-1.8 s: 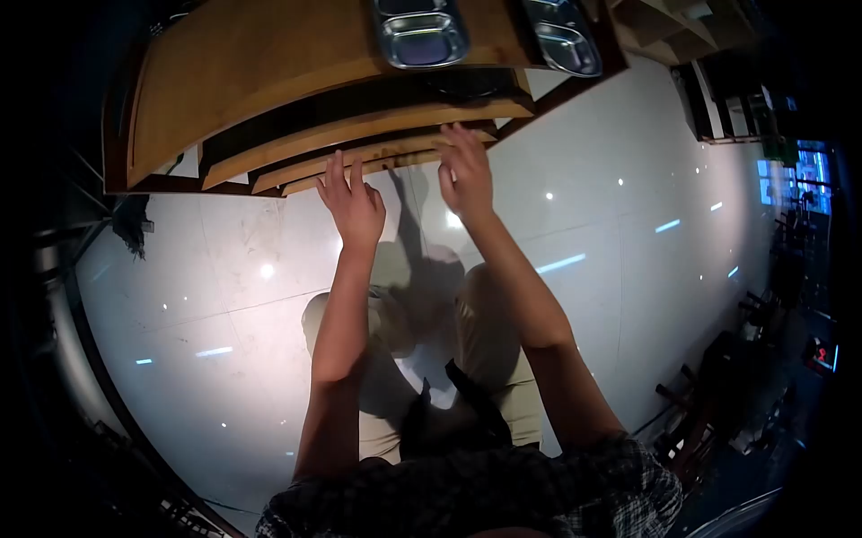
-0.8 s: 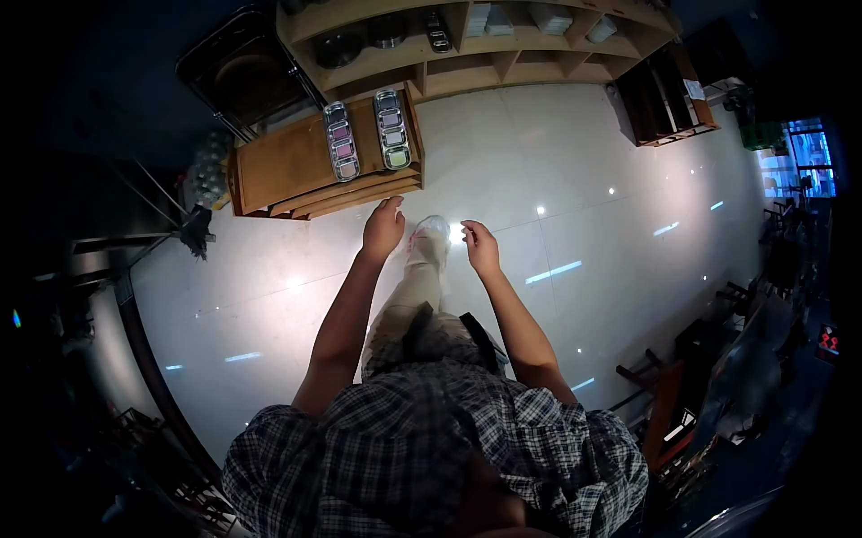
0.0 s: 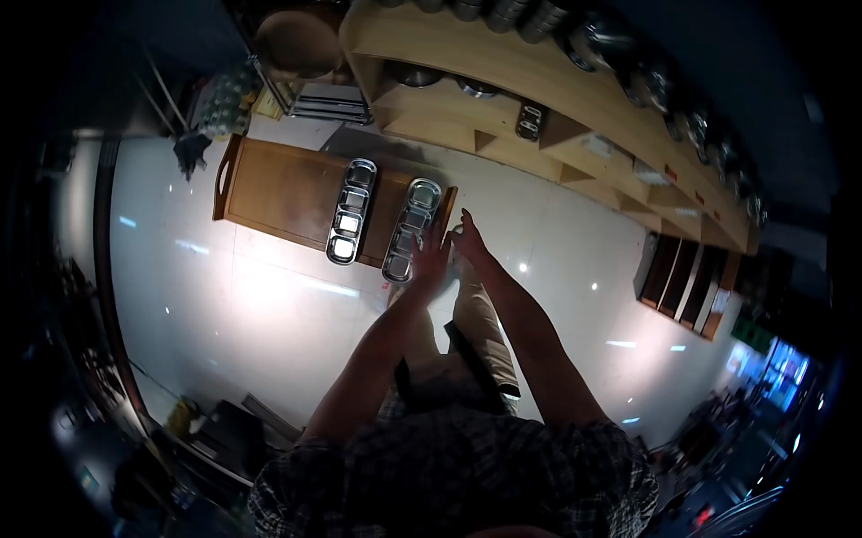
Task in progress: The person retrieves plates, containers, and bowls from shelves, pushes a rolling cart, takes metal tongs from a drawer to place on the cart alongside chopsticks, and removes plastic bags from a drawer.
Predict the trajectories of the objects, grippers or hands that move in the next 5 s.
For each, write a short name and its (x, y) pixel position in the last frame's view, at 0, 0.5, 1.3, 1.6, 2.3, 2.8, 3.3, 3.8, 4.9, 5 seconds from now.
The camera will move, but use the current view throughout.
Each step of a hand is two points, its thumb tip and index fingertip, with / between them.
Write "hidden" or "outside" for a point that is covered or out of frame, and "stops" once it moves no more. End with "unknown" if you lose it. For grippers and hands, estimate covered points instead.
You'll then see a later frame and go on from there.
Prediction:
wooden rolling cart: (330, 206) (329, 204) (299, 204) (306, 219) stops
large round steel plate: (412, 74) (412, 74) (412, 74) (412, 74) (412, 74) (426, 77) (427, 86) (439, 118) (355, 249) (352, 269)
left hand: (442, 250)/(446, 228) (442, 242)/(439, 221) (385, 228)/(387, 208) (427, 199)/(429, 184) (432, 143)/(430, 125) (430, 131)/(428, 117) (424, 132)/(417, 118) (445, 147)/(444, 139) (351, 272)/(357, 257) (348, 289)/(354, 274)
right hand: (451, 231)/(462, 207) (442, 205)/(445, 190) (386, 184)/(394, 174) (431, 165)/(428, 161) (436, 111)/(430, 100) (432, 91)/(432, 89) (439, 97)/(440, 95) (459, 144)/(456, 139) (383, 273)/(372, 255) (380, 291)/(368, 273)

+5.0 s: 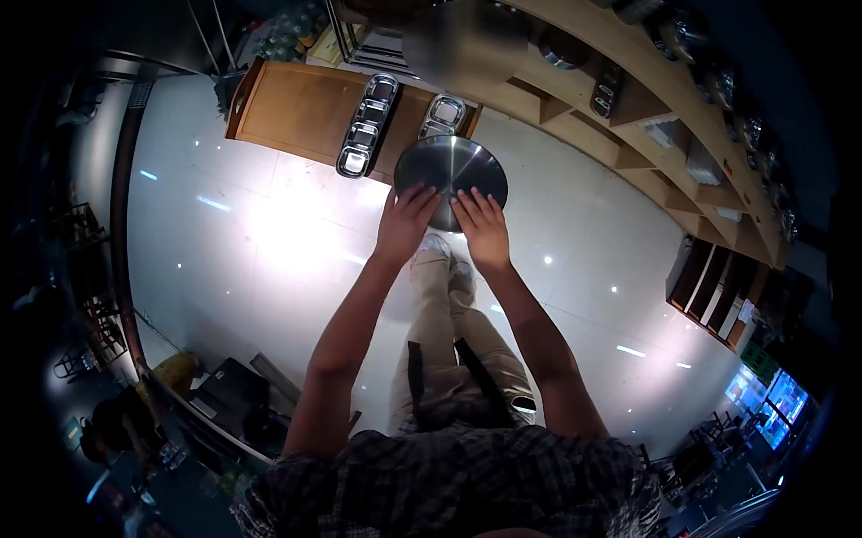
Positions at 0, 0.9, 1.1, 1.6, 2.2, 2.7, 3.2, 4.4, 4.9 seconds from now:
large round steel plate: (450, 182) (302, 232) (302, 223) (343, 196) (343, 159) (351, 143) (350, 136) hidden hidden
left hand: (426, 217)/(437, 198) (293, 248)/(302, 239) (292, 234)/(299, 221) (332, 215)/(329, 199) (328, 196)/(316, 183) (331, 195)/(324, 179) (333, 194)/(324, 179) (258, 271)/(261, 253) (306, 272)/(318, 262)
right hand: (465, 223)/(456, 199) (309, 275)/(301, 258) (308, 259)/(302, 244) (343, 225)/(336, 217) (345, 182)/(337, 176) (352, 170)/(352, 164) (342, 166)/(345, 160) (310, 300)/(317, 280) (401, 337)/(417, 323)

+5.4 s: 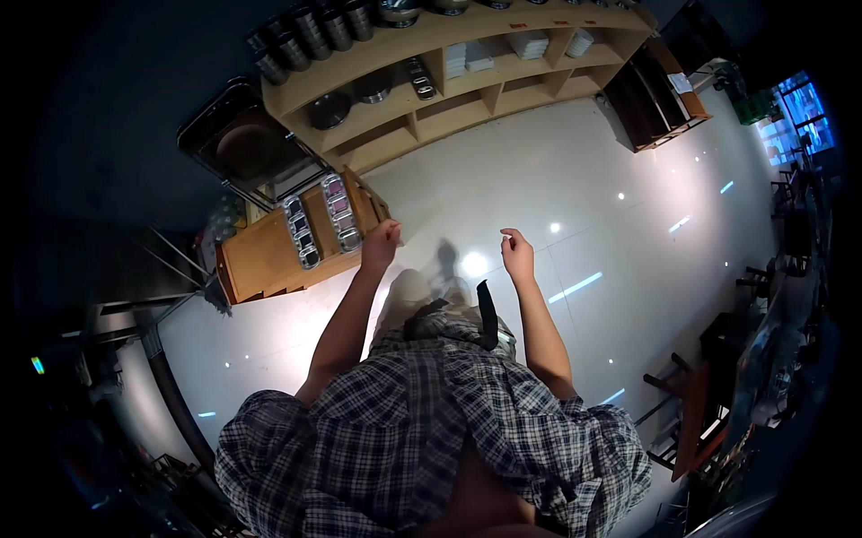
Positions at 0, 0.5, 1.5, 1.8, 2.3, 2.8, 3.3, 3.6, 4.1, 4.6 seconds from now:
clear plastic pitcher with white lid: hidden hidden hidden hidden hidden hidden (450, 101) (465, 132) (496, 129) (470, 192)
left hand: (400, 227)/(399, 226) (423, 135)/(422, 129) (467, 117)/(461, 106) (468, 145)/(460, 133) (460, 137)/(451, 128) (454, 147)/(444, 136) (454, 145)/(443, 136) (460, 151)/(445, 145) (506, 141)/(480, 132) (486, 192)/(457, 180)
right hand: (505, 238)/(503, 231) (503, 160)/(500, 156) (507, 115)/(500, 113) (481, 120)/(477, 119) (460, 120)/(456, 116) (450, 91)/(450, 83) (454, 104)/(454, 100) (470, 133)/(469, 129) (510, 132)/(501, 128) (488, 186)/(469, 180)

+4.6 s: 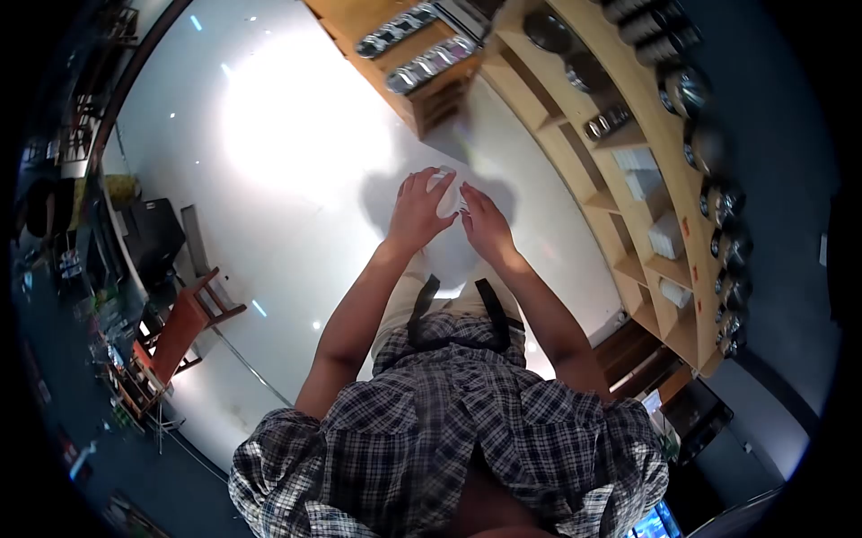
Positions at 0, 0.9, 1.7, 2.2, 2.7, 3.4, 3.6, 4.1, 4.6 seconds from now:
clear plastic pitcher with white lid: (443, 195) outside (386, 4) (393, 4) outside stops
left hand: (452, 216)/(454, 174) (351, 13)/outside (384, 20)/outside (391, 20)/outside (367, 11)/outside (471, 115)/(501, 111) (490, 106)/(517, 99) (536, 115)/(557, 107) (556, 137)/(573, 130)
right hand: (464, 215)/(464, 189) (360, 16)/(366, 5) (386, 40)/(412, 27) (395, 40)/(419, 21) (380, 35)/(409, 23) (474, 163)/(496, 163) (494, 155)/(516, 154) (554, 161)/(571, 157) (573, 172)/(582, 167)

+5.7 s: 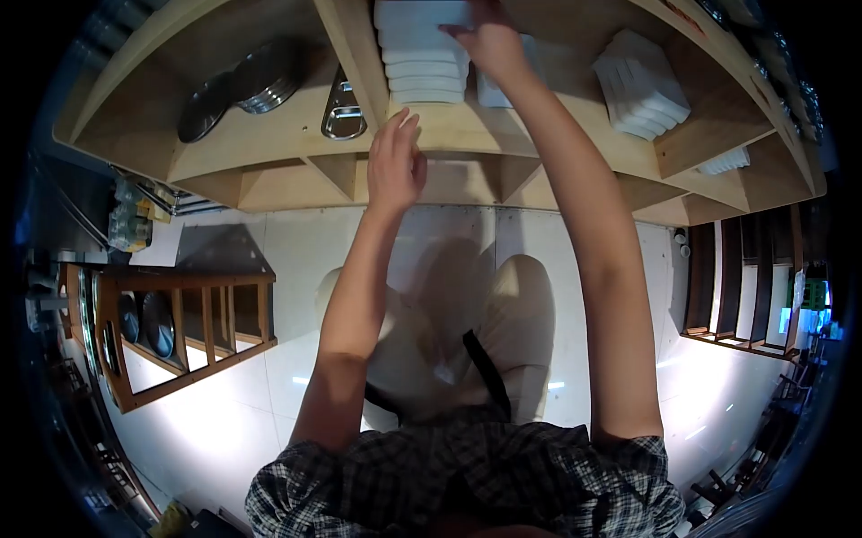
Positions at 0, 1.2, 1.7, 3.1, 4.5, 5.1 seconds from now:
white rectangular dish: (423, 19) (520, 166) (509, 169) hidden (60, 420) (80, 405)
left hand: (414, 149)/(416, 118) (481, 202)/(480, 167) (468, 215)/(462, 204) outside (97, 443)/(90, 426) (112, 430)/(107, 418)
right hand: (452, 28)/outside (521, 213)/(539, 200) (512, 226)/(528, 211) outside (100, 446)/(96, 434) (114, 435)/(109, 426)

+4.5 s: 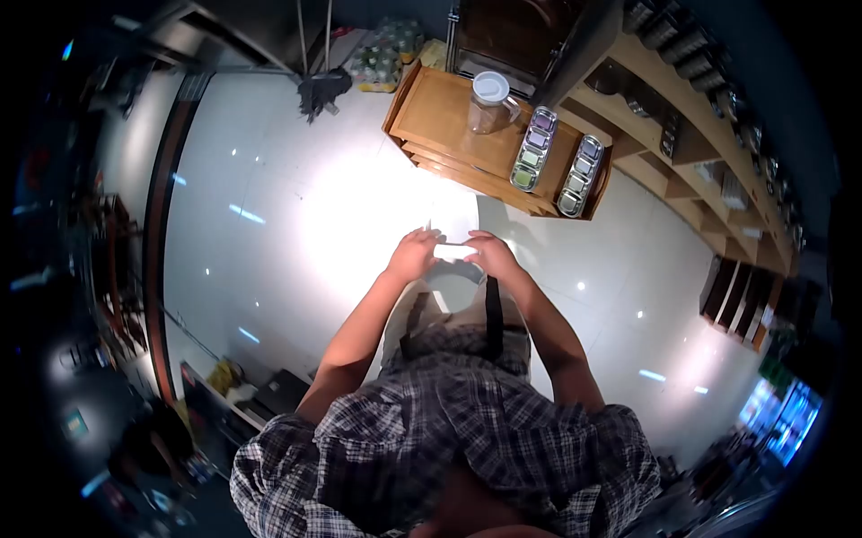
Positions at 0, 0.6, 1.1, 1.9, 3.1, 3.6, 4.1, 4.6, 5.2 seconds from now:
white rectangular dish: (454, 225) (406, 216) (420, 196) (433, 165) (431, 159) (431, 160) hidden hidden hidden
left hand: (435, 261)/(439, 240) (391, 254)/(395, 239) (411, 228)/(415, 216) (417, 197)/(411, 182) (421, 200)/(420, 186) (420, 206)/(423, 192) (381, 244)/(390, 228) (447, 256)/(459, 249) (639, 305)/(651, 301)
right hand: (467, 261)/(463, 248) (419, 257)/(417, 246) (432, 228)/(432, 220) (443, 174)/(442, 168) (438, 177)/(442, 163) (432, 214)/(435, 197) (440, 287)/(444, 267) (498, 300)/(518, 289) (646, 341)/(650, 333)

